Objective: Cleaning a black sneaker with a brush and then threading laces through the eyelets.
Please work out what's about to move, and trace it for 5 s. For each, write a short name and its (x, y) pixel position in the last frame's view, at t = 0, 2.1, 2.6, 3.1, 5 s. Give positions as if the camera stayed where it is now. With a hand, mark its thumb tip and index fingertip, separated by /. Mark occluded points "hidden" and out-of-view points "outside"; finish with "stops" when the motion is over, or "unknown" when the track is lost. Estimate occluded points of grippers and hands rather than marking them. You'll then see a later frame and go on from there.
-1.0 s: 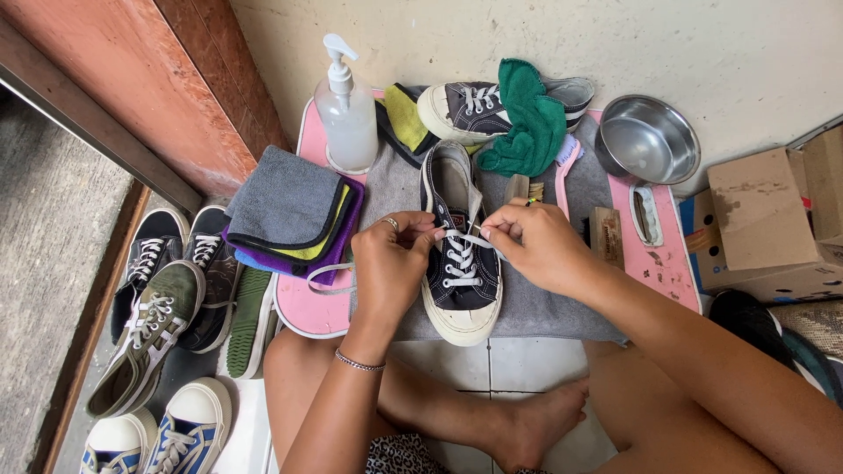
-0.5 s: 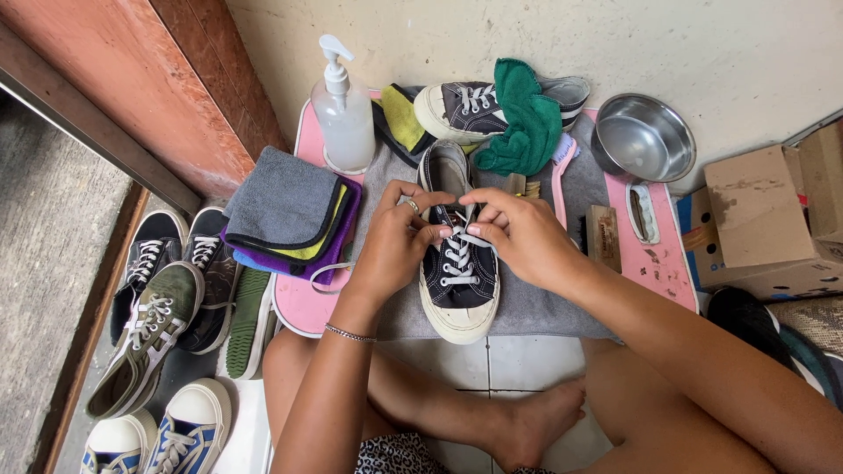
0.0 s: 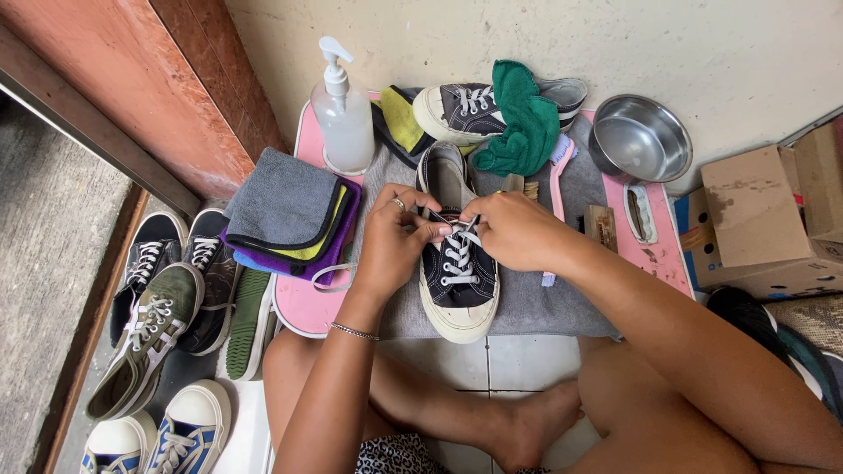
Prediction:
white shoelace: (458, 238) (516, 164) (463, 163) (480, 177) (456, 216)
left hand: (449, 226)/(436, 212) (498, 193)/(494, 196) (458, 72)/(483, 88) (509, 102)/(490, 123) outside
right hand: (482, 226)/(468, 231) outside (527, 156)/(519, 142) (479, 185)/(482, 177) outside

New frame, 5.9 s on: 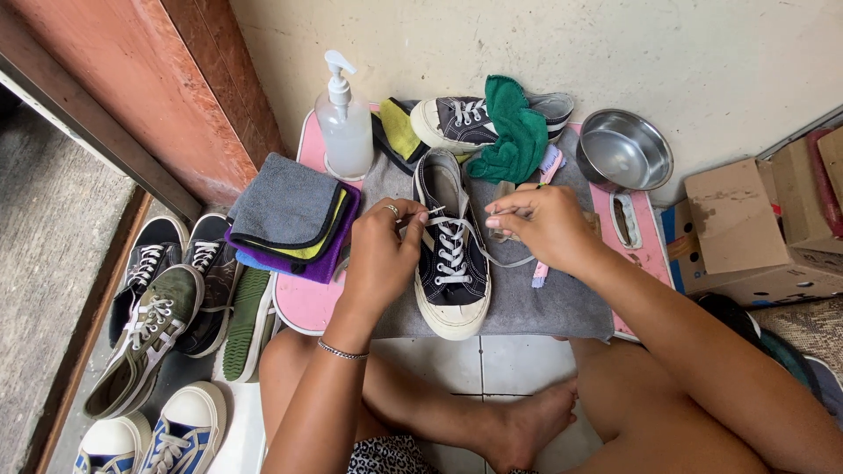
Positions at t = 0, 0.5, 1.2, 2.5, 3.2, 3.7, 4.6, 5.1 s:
white shoelace: (453, 229) (453, 230) (450, 231) (451, 231) (470, 197) (479, 163) (463, 189) (462, 186)
left hand: (420, 217)/(426, 219) (422, 219)/(421, 225) (434, 220)/(429, 196) (440, 219)/(439, 211) (425, 228)/(438, 206) (470, 180)/(462, 187) (483, 155)/(513, 139) (408, 139)/(423, 98)
right hand: (496, 224)/(491, 212) (490, 216)/(492, 225) (470, 223)/(458, 198) (453, 210)/(455, 214) (823, 4)/outside outside (460, 193)/(464, 179) (545, 114)/(532, 118)

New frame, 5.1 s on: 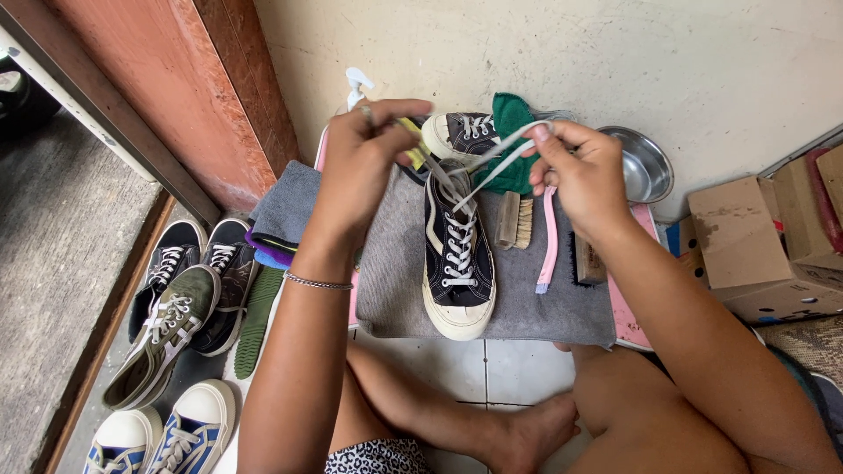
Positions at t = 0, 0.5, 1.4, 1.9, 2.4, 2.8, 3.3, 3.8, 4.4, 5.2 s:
white shoelace: (464, 191) (460, 212) (462, 218) (462, 223) (462, 224) (463, 223) (470, 219) (460, 218) stops
left hand: (414, 146)/(429, 109) (304, 183)/(278, 191) (455, 211)/(458, 214) (458, 198)/(453, 207) (459, 197)/(453, 212) (465, 194)/(463, 214) (468, 199)/(461, 211) (452, 197)/(446, 209) (432, 221)/(430, 228) (382, 187)/(391, 198)
right hand: (542, 126)/(531, 130) (608, 114)/(593, 124) (477, 208)/(465, 191) (467, 216)/(463, 186) (473, 215)/(474, 197) (484, 218)/(480, 191) (494, 213)/(496, 201) (563, 210)/(566, 196) (499, 233)/(496, 224) (556, 166)/(540, 178)

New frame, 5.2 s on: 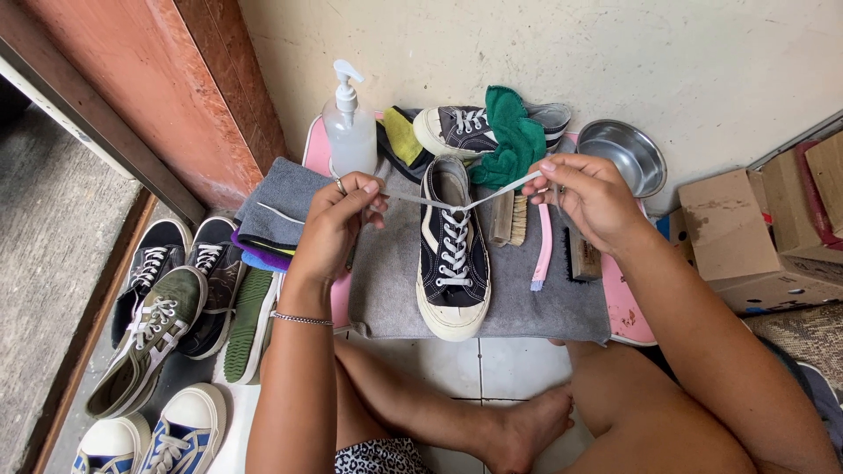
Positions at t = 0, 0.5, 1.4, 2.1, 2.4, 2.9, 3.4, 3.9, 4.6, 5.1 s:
black sneaker with cream toe cap: (453, 250) (453, 250) (453, 250) (453, 250) (453, 250) (453, 250) (463, 251) (469, 242) (478, 247) (489, 258)
white shoelace: (456, 213) (465, 204) (466, 201) (456, 211) (462, 216) (460, 221) (464, 227) (508, 275) (505, 267) (479, 236)
left hand: (373, 183)/(382, 195) (457, 180)/(469, 172) (471, 193)/(455, 194) (445, 188)/(459, 180) (402, 210)/(409, 207) (403, 193)/(425, 177) (435, 228)/(436, 216) (468, 296)/(471, 299) (464, 268)/(448, 243) (442, 230)/(453, 232)
right hand: (549, 161)/(533, 172) (499, 172)/(482, 167) (487, 180)/(483, 171) (471, 203)/(465, 196) (541, 214)/(543, 210) (540, 228)/(526, 182) (503, 223)/(495, 212) (535, 235)/(530, 254) (498, 228)/(512, 240) (548, 199)/(543, 168)

